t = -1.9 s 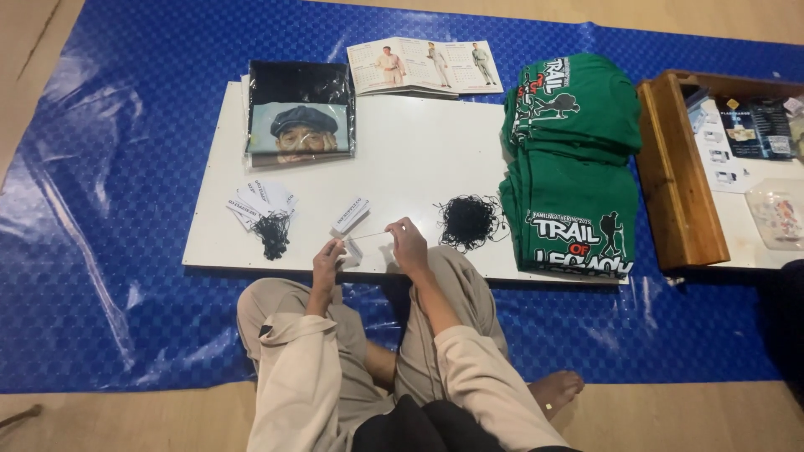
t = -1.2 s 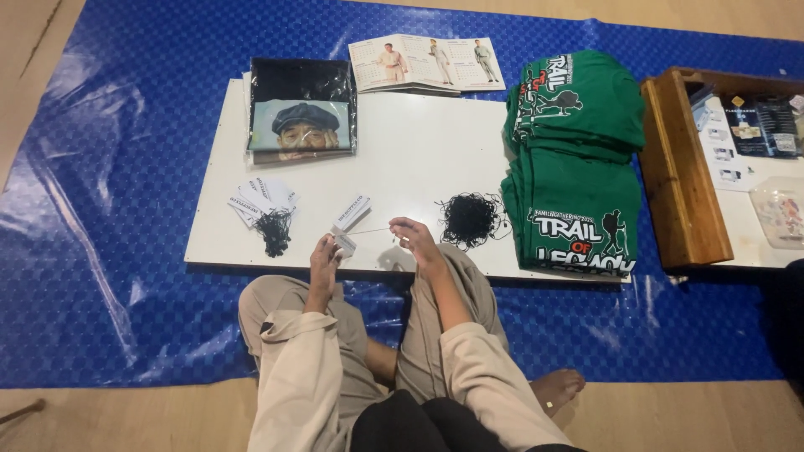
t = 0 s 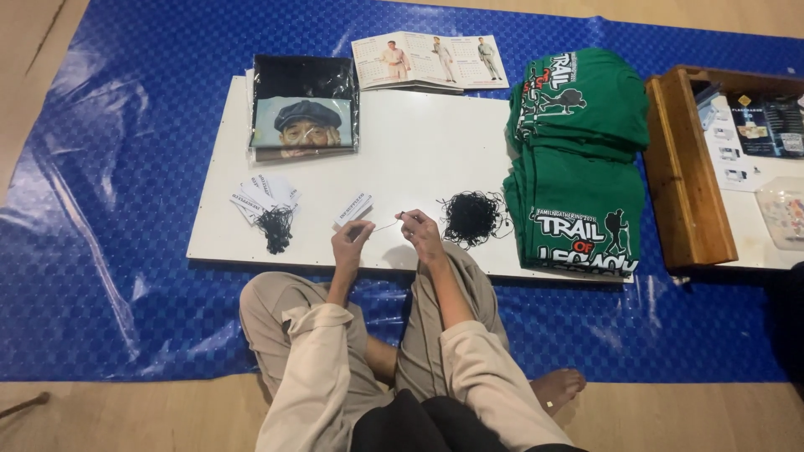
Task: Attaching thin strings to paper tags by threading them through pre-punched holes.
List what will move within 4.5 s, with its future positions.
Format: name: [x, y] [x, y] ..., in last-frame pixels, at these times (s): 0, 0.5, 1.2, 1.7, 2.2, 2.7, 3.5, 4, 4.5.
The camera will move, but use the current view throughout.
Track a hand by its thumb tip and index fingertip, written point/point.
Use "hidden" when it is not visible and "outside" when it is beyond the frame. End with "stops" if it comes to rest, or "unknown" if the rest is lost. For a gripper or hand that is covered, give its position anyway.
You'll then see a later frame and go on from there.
white paper tag: [356, 234] [368, 235] [371, 230] [372, 230] [372, 229] [373, 228] [373, 230] [380, 238] [378, 243]
thin black string: [386, 226] [390, 225] [390, 221] [392, 222] [390, 221] [390, 221] [389, 223] [386, 220] [365, 222]
left hand: [374, 224]/[369, 223] [389, 225]/[386, 219] [389, 222]/[380, 212] [391, 222]/[382, 213] [390, 221]/[381, 213] [391, 224]/[380, 213] [393, 226]/[381, 214] [389, 223]/[385, 220] [357, 205]/[357, 203]
right hand: [401, 215]/[401, 213] [395, 220]/[396, 212] [394, 220]/[395, 215] [393, 222]/[395, 215] [392, 222]/[394, 215] [392, 222]/[393, 216] [387, 224]/[390, 219] [393, 219]/[389, 213] [370, 247]/[370, 250]

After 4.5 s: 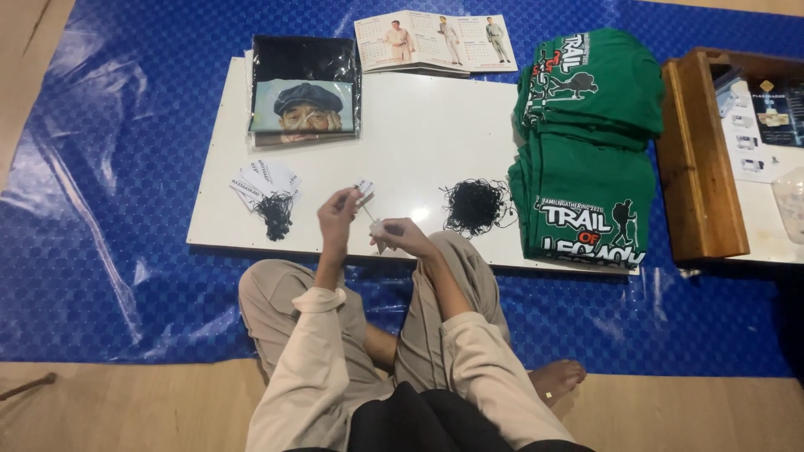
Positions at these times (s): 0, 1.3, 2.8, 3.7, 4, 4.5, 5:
white paper tag: [378, 231] [283, 178] stops
thin black string: [366, 210] [289, 208] [295, 208] stops
thin black string: hidden hidden [477, 210] [362, 239] [362, 235] [372, 223] [377, 227]
left hand: [357, 191]/[358, 190] [301, 223]/[300, 221] [308, 225]/[306, 226] [366, 249]/[362, 235] [356, 241]/[352, 239] [350, 235]/[346, 236] [357, 246]/[350, 247]
right hand: [370, 235]/[371, 237] [377, 261]/[376, 259] [473, 205]/[471, 205] [363, 244]/[363, 243] [369, 231]/[370, 230] [392, 218]/[389, 212] [356, 247]/[352, 241]

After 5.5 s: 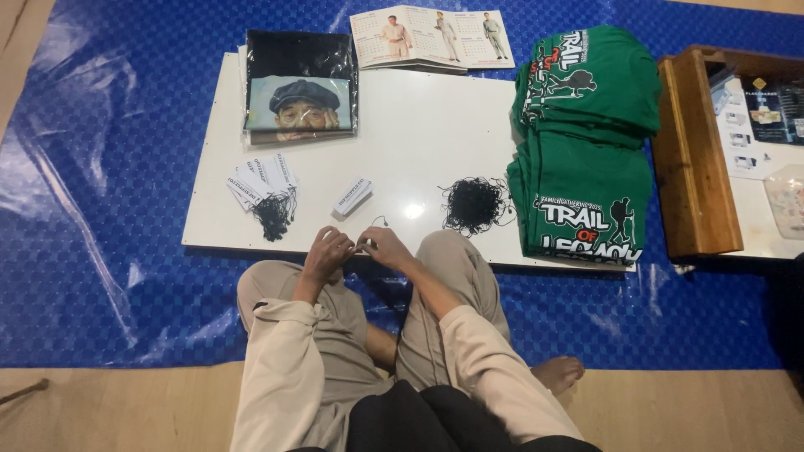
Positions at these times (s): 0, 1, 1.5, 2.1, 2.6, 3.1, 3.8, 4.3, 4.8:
white paper tag: [353, 196] [353, 196] [352, 195] [352, 196] [337, 194] [358, 218] [363, 224] stops
left hand: [359, 248]/[350, 246] [344, 211]/[335, 201] [335, 205]/[331, 202] [331, 207]/[329, 205] [324, 205]/[320, 204] [345, 229]/[341, 226] [351, 230]/[346, 227] [346, 227]/[342, 223] [351, 234]/[346, 231]
right hand: [356, 246]/[358, 247] [386, 215]/[386, 214] [385, 215]/[385, 214] [383, 215]/[384, 214] [382, 216]/[383, 215] [377, 216]/[378, 212] [384, 211]/[385, 209] [381, 220]/[382, 217] [381, 217]/[382, 214]

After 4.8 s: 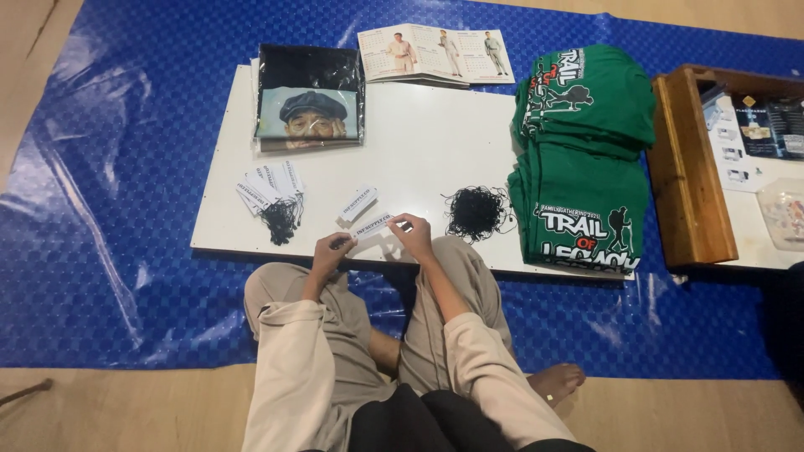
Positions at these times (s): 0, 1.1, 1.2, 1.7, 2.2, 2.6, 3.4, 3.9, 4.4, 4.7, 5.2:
thin black string: [391, 226] [435, 208] [441, 207] [435, 207] [440, 197] [416, 205] [405, 213] [399, 198] [407, 196] [408, 205] [402, 218]
white paper tag: [372, 227] [378, 219] [377, 218] [382, 234] [411, 199] [403, 219] [396, 224] [365, 202] [364, 203] [373, 209] [388, 216]
left hand: [358, 239]/[354, 237] [358, 222]/[356, 219] [356, 224]/[354, 220] [362, 238]/[359, 234] [399, 188]/[392, 186] [407, 204]/[403, 200] [403, 212]/[401, 209] [372, 194]/[372, 195] [363, 194]/[365, 195] [374, 200]/[375, 202] [399, 207]/[394, 205]
right hand: [388, 223]/[389, 220] [434, 199]/[435, 196] [440, 198]/[442, 196] [434, 190]/[434, 187] [435, 181]/[436, 176] [410, 205]/[413, 200] [405, 212]/[405, 210] [425, 201]/[426, 200] [439, 194]/[441, 194] [433, 201]/[434, 201] [421, 208]/[420, 201]

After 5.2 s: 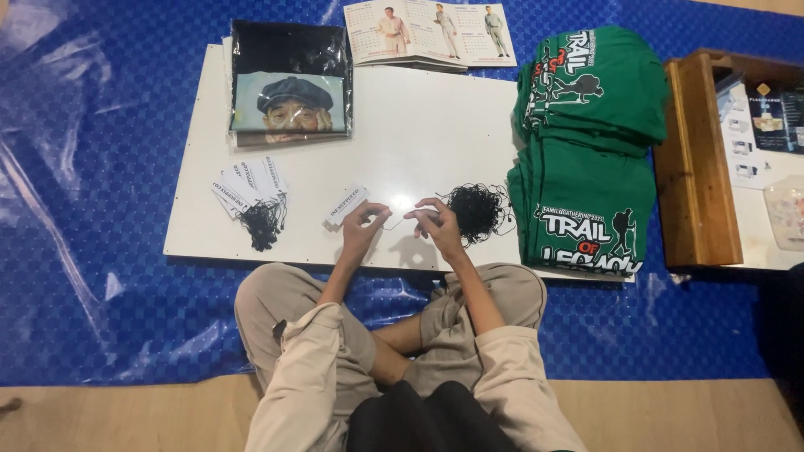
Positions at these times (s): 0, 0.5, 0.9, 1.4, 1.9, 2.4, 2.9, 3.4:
white paper tag: [381, 221] [388, 231] [392, 232] stops
left hand: [393, 211]/[388, 208] [401, 219]/[398, 213] [400, 222]/[394, 203] stops
right hand: [417, 213]/[416, 204] [407, 219]/[406, 212] stops

